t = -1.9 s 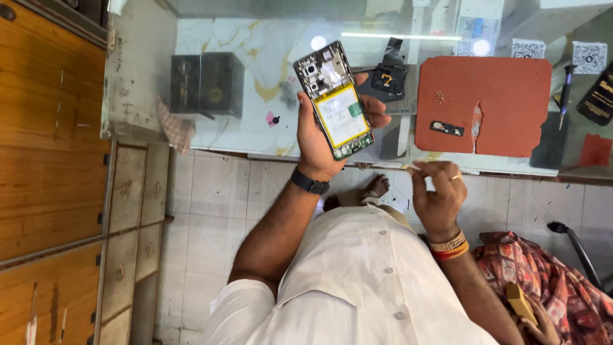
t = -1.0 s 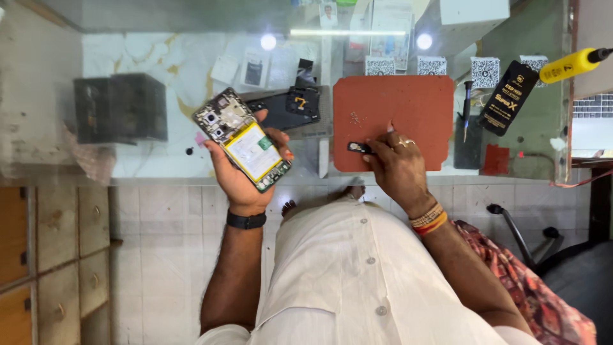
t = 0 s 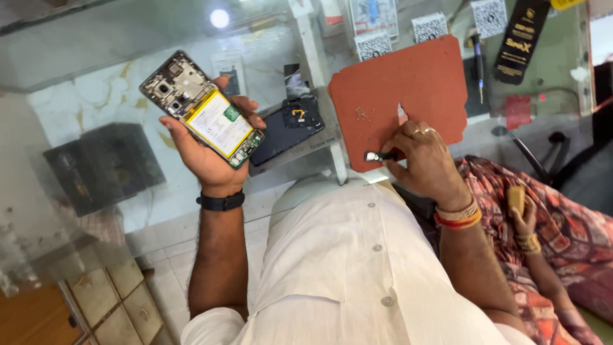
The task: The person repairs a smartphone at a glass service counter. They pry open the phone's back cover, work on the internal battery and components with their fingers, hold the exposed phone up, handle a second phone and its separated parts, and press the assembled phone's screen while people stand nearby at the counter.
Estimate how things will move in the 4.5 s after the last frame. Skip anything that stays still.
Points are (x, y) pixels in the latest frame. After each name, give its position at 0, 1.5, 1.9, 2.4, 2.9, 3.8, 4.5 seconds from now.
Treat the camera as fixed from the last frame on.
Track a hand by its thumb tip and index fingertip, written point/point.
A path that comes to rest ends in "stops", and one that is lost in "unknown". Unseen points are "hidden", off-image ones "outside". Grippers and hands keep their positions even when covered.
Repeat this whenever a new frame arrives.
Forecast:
opened smartphone with yellow-edged battery: (202, 110) (222, 121) (217, 124) (223, 117) (221, 115) (219, 112) (215, 118)
small black and silver speaker module: (379, 156) (381, 105) (381, 112) (386, 115) (377, 118) (458, 7) (379, 106)
left hand: (158, 123)/(215, 80) (185, 138)/(234, 93) (181, 144)/(224, 95) (186, 136)/(242, 90) (185, 132)/(242, 89) (178, 122)/(237, 78) (176, 136)/(223, 87)
right hand: (387, 166)/(388, 153) (385, 118)/(387, 112) (392, 124)/(389, 115) (399, 126)/(398, 120) (388, 129)/(388, 124) outside/(492, 20) (401, 110)/(402, 103)

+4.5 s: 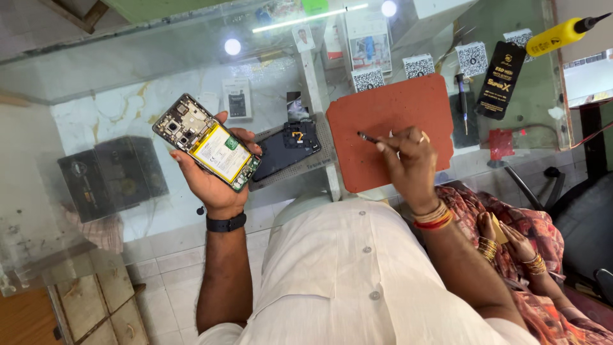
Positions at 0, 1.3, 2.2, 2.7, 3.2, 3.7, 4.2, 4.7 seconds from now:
opened smartphone with yellow-edged battery: (207, 143) (186, 151) (190, 156) (249, 151) (352, 125) (383, 121) (399, 100) (395, 102)
small black and silver speaker module: (369, 138) (293, 148) (303, 147) stops
blue and black precision screwdriver: (463, 103) (463, 103) (463, 103) (463, 103) (463, 103) (463, 103) (463, 103) (486, 85)
left hand: (169, 158)/(217, 116) (147, 169)/(201, 119) (153, 174)/(198, 126) (213, 156)/(269, 126) (322, 117)/(374, 104) (362, 106)/(398, 99) (372, 86)/(419, 78) (373, 88)/(411, 87)
right hand: (380, 144)/(381, 138) (299, 152)/(302, 143) (443, 120)/(448, 116) (458, 161)/(451, 164) (464, 138)/(471, 152) (482, 115)/(493, 105) (478, 110)/(489, 101) (498, 87)/(507, 83)

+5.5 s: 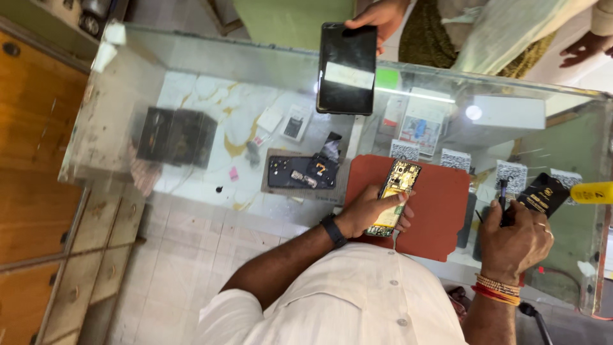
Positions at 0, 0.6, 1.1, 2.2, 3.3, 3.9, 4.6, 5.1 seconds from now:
opened smartphone with yellow-edged battery: (394, 198) (397, 195) (394, 205) (410, 204) (371, 202) stops
small black and silver speaker module: (304, 178) (304, 178) (304, 178) (304, 178) (201, 176) stops
dark blue phone back cover: (302, 172) (302, 172) (302, 172) (292, 178) (203, 169) (198, 175) stops
grey rectangular sheet: (303, 177) (303, 177) (303, 177) (298, 187) (212, 173) (201, 178) stops
black tablet: (347, 69) (347, 69) (347, 69) (347, 69) (253, 79) (253, 171) (255, 208) (262, 206)
blue and black precision screwdriver: (502, 199) (485, 212) stops
left hand: (402, 195)/(412, 197) (379, 168)/(417, 184) (375, 185)/(411, 194) (278, 212)/(275, 157) (181, 185)/(159, 142) (255, 153)/(273, 141) (275, 167)/(289, 175) (275, 166)/(287, 161)
right hand: (497, 207)/(510, 202) (411, 213)/(427, 196) (407, 222)/(414, 205) (411, 221)/(422, 215) (236, 110)/(292, 64) (254, 217)/(294, 189) (262, 223)/(281, 207) (291, 203)/(313, 184)

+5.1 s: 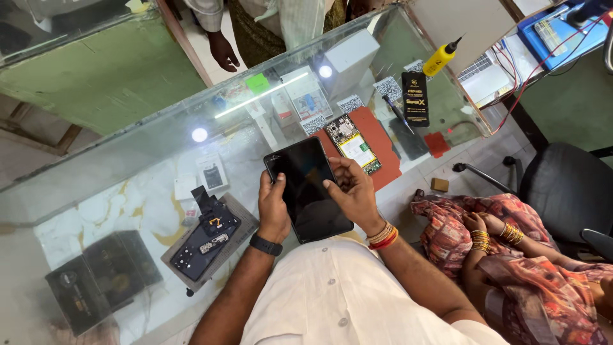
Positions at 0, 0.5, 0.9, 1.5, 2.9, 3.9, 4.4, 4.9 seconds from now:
black tablet: (308, 190) (315, 186) (317, 184) (319, 184) (314, 188) (311, 187) (310, 177) (306, 128)
left hand: (281, 166)/(284, 156) (277, 160)/(287, 155) (266, 163)/(283, 152) (274, 165)/(285, 153) (275, 176)/(273, 168) (299, 181)/(287, 170) (285, 171)/(288, 162) (287, 148)/(296, 139)
right hand: (320, 176)/(324, 149) (321, 166)/(325, 143) (320, 163)/(321, 144) (320, 165)/(319, 145) (321, 169)/(316, 154) (326, 166)/(323, 148) (345, 169)/(331, 155) (340, 173)/(330, 159)

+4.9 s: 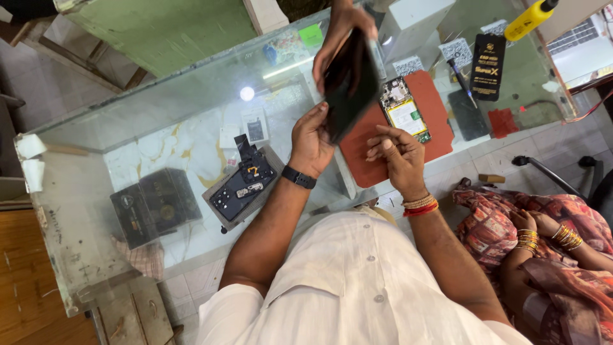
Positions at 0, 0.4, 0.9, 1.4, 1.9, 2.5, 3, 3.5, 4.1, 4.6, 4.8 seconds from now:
opened smartphone with yellow-edged battery: (403, 112) (403, 112) (403, 112) (403, 112) (403, 112) (411, 104) (405, 112) (382, 101) stops
left hand: (326, 96)/(337, 88) (361, 120)/(364, 106) (338, 164)/(330, 164) (393, 153)/(389, 139) (438, 126)/(434, 112) (413, 102)/(407, 93) (429, 95)/(422, 86) (412, 85)/(404, 71) (415, 85)/(406, 74) (413, 87)/(404, 79) (414, 88)/(405, 80)
right hand: (378, 127)/(370, 112) (374, 124)/(367, 106) (381, 141)/(380, 144) (463, 117)/(462, 114) (476, 98)/(476, 94) (430, 113)/(462, 58) (436, 116)/(467, 53) (447, 95)/(455, 59) (447, 77)/(441, 81) stops

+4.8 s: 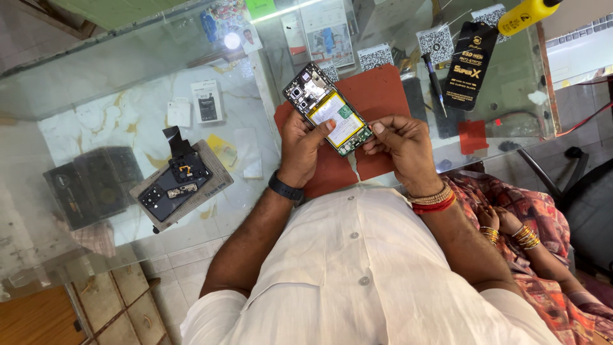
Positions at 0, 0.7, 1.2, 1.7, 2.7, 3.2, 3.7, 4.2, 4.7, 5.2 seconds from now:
opened smartphone with yellow-edged battery: (328, 108) (327, 109) (327, 109) (326, 109) (334, 103) (336, 114) (343, 120) (339, 121) (333, 120) (336, 116)
left hand: (332, 119)/(327, 106) (333, 118)/(327, 103) (331, 117)/(326, 104) (332, 120)/(326, 106) (322, 98)/(354, 94) (322, 89)/(356, 85) (338, 92)/(363, 103) (331, 94)/(359, 105) (332, 97)/(359, 110) (337, 93)/(363, 108)
right hand: (371, 117)/(362, 121) (369, 113)/(359, 116) (364, 121)/(359, 114) (367, 123)/(361, 118) (371, 133)/(363, 130) (375, 122)/(378, 117) (372, 117)/(375, 115) (372, 118)/(375, 119) (460, 81)/(466, 85) (435, 88)/(464, 73)

